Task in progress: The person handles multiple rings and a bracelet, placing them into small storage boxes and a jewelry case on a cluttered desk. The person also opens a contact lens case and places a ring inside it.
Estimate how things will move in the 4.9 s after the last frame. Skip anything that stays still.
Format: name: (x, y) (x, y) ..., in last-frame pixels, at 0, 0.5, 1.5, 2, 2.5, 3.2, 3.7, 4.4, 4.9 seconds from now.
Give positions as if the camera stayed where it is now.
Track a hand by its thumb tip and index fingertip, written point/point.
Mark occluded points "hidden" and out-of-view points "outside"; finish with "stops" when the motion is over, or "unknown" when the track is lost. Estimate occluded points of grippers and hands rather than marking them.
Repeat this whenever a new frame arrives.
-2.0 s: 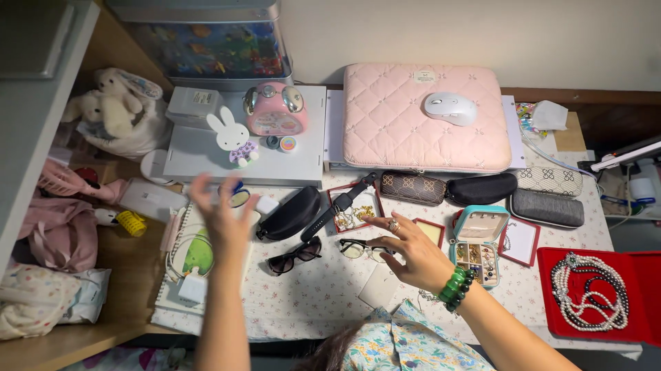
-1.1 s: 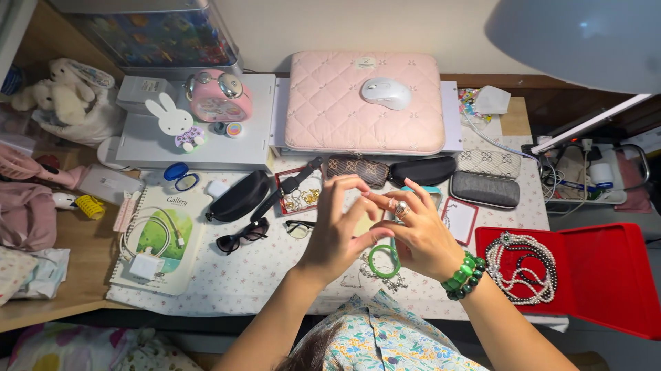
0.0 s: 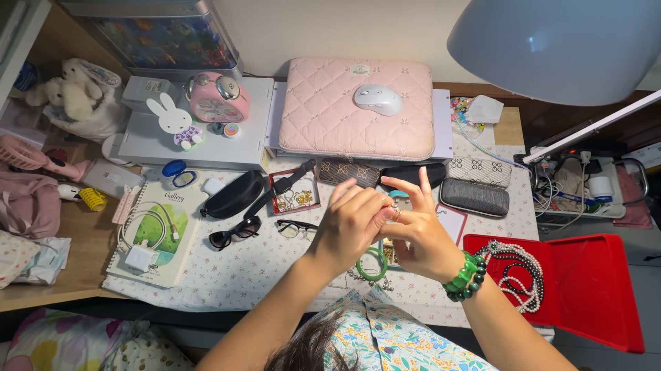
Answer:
ornate ring with a stone: (393, 213) (392, 215) (385, 228) (383, 225) (392, 210) hidden hidden hidden hidden
left hand: (390, 213)/(387, 207) (389, 230)/(389, 218) (382, 249)/(387, 224) (386, 240)/(383, 224) (380, 224)/(392, 208) (377, 212)/(380, 202) (374, 224)/(374, 213) (376, 229)/(373, 214) (379, 238)/(371, 221)
right hand: (401, 238)/(374, 237) (412, 250)/(379, 251) (436, 267)/(373, 279) (426, 275)/(398, 270) (438, 265)/(409, 257) (430, 190)/(388, 168) (401, 207)/(383, 167) (424, 185)/(374, 189) (421, 175)/(364, 183)

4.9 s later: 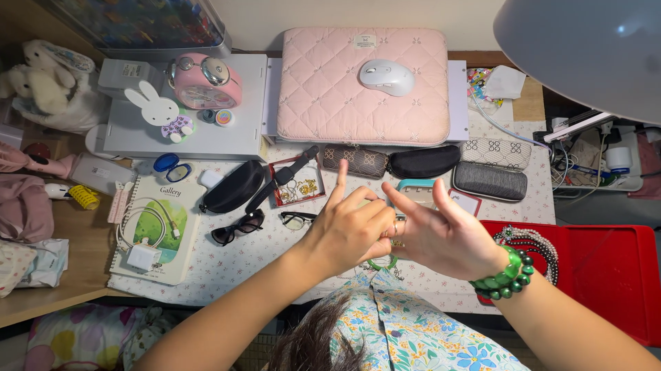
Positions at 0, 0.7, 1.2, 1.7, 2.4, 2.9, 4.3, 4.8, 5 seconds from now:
ornate ring with a stone: hidden (385, 228) (391, 232) (426, 206) (430, 238) (417, 231) (398, 255) (405, 240) (397, 240)
thin band ring: hidden (396, 229) (404, 231) (420, 236) (443, 243) (427, 236) (414, 258) (420, 246) (412, 248)
left hand: (391, 244)/(382, 228) (389, 235)/(388, 226) (399, 237)/(395, 228) (397, 243)/(409, 207) (414, 249)/(415, 221) (413, 245)/(416, 229) (405, 265)/(416, 244) (409, 259)/(416, 227) (404, 255)/(408, 231)
right hand: (441, 177)/(375, 186) (440, 169)/(371, 208) (453, 166)/(377, 210) (502, 219)/(446, 148) (425, 289)/(398, 260) (404, 274)/(402, 258) (419, 303)/(380, 286) (425, 296)/(392, 270) (402, 286)/(385, 264)

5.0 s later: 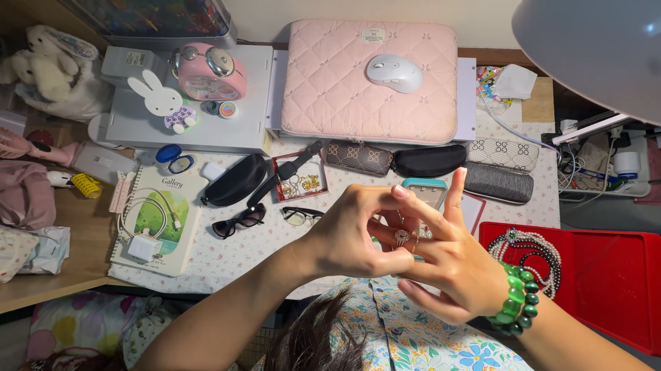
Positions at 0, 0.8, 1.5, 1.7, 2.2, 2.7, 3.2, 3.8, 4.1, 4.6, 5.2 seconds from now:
ornate ring with a stone: (401, 237) (398, 230) (396, 234) (396, 238) (407, 229) (443, 214) (444, 214) (410, 228) (398, 233) (378, 241) (388, 260)
thin band ring: (415, 245) (415, 235) (412, 239) (413, 242) (423, 236) (457, 223) (458, 216) (400, 217) (390, 225) (384, 242) (402, 259)
left hand: (407, 253)/(412, 228) (401, 243)/(395, 228) (401, 247)/(398, 234) (401, 251)/(398, 239) (408, 252)/(403, 229) (433, 232)/(429, 211) (435, 230)/(435, 215) (389, 225)/(392, 209) (385, 237)/(380, 227) (382, 255)/(384, 267) (393, 246)/(380, 278)
right hand: (404, 283)/(387, 260) (394, 287)/(409, 286) (404, 299)/(381, 284) (410, 300)/(378, 287) (421, 295)/(383, 278) (454, 283)/(413, 274) (490, 234)/(425, 264) (456, 207)/(370, 254) (427, 239)/(362, 259) (402, 286)/(359, 286) (405, 321)/(367, 270)

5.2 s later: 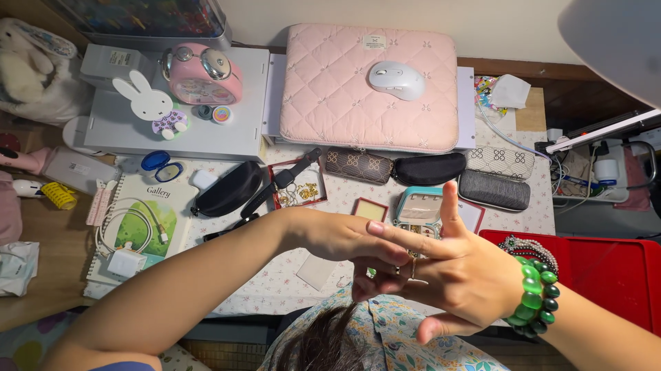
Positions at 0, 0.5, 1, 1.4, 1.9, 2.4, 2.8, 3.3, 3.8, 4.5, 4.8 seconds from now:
ornate ring with a stone: (398, 270) (404, 246) (412, 218) (403, 218) hidden hidden hidden hidden (375, 197) (389, 215) (392, 221)
thin band ring: (413, 269) (421, 247) (431, 221) (419, 218) (419, 229) (440, 249) (443, 237) (405, 203) (415, 209) (429, 217) (433, 220)
left hand: (404, 256)/(389, 289) (397, 241)/(367, 262) (393, 228)/(404, 195) (406, 235)/(407, 211) (402, 235)/(397, 213) (388, 213)/(387, 229) (376, 185)/(378, 195) (374, 199)/(375, 189) (381, 199)/(378, 190) (382, 215)/(380, 197) (384, 223)/(378, 202)
right hand: (423, 336)/(375, 281) (411, 248)/(356, 266) (484, 249)/(437, 153) (485, 181)/(404, 166) (419, 297)/(391, 202) (405, 276)/(371, 259) (398, 248)/(375, 232) (377, 225)/(369, 185) (375, 221)/(376, 201) (390, 224)/(400, 207) (389, 232)/(390, 214)

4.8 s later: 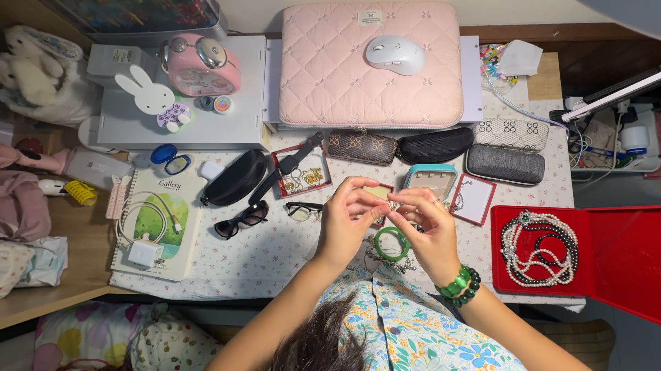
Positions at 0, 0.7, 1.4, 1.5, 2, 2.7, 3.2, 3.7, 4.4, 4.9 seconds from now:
ornate ring with a stone: (393, 205) (395, 207) (384, 196) (388, 196) (389, 204) (393, 225) (388, 229) (365, 203) (331, 182) (356, 192)
thin band ring: (435, 201) (432, 202) (430, 203) hidden hidden hidden hidden hidden (411, 202) (405, 213)
left hand: (384, 207)/(377, 186) (351, 188)/(378, 192) (383, 204)/(388, 207) (387, 205)/(395, 209) (391, 226)/(419, 214) (408, 265)/(422, 232) (410, 265)/(434, 218) (389, 232)/(386, 168) (351, 194)/(346, 160) (381, 219)/(383, 203)
right hand: (391, 216)/(390, 197) (396, 216)/(397, 203) (388, 212)/(390, 193) (390, 211)/(392, 191) (392, 220)/(393, 196) (393, 238)/(391, 214) (399, 241)/(399, 193) (409, 215)/(425, 155) (383, 214)/(365, 190) (376, 235)/(368, 222)

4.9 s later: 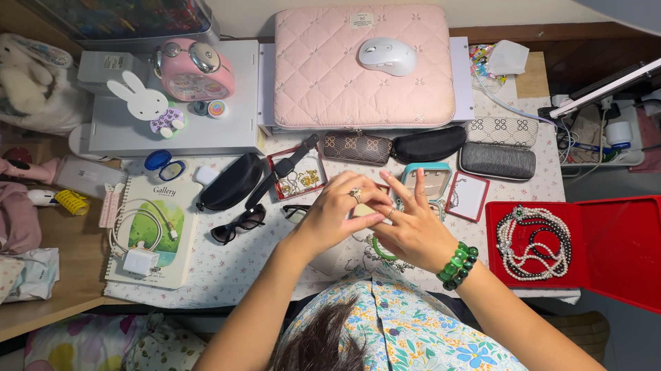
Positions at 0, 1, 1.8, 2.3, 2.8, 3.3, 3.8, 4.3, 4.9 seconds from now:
ornate ring with a stone: (355, 194) (382, 201) (365, 194) (364, 187) (382, 201) (401, 223) (398, 219) (374, 216) (303, 223)
thin band ring: (405, 213) (392, 241) (380, 229) (387, 207) (422, 220) (427, 238) (449, 229) (452, 226) hidden
left hand: (382, 220)/(383, 204) (382, 254)/(387, 234) (377, 241)/(380, 222) (387, 214)/(392, 205) (408, 219)/(412, 217) (421, 243)/(426, 236) (412, 235)/(414, 227) (385, 228)/(387, 221) (316, 239)/(320, 214)
right hand: (377, 236)/(368, 223) (383, 280)/(361, 252) (385, 264)/(365, 250) (408, 245)/(385, 227) (433, 239)/(429, 225) (435, 244)/(437, 237) (453, 235)/(455, 231) (454, 231)/(456, 228) (371, 226)/(371, 220)

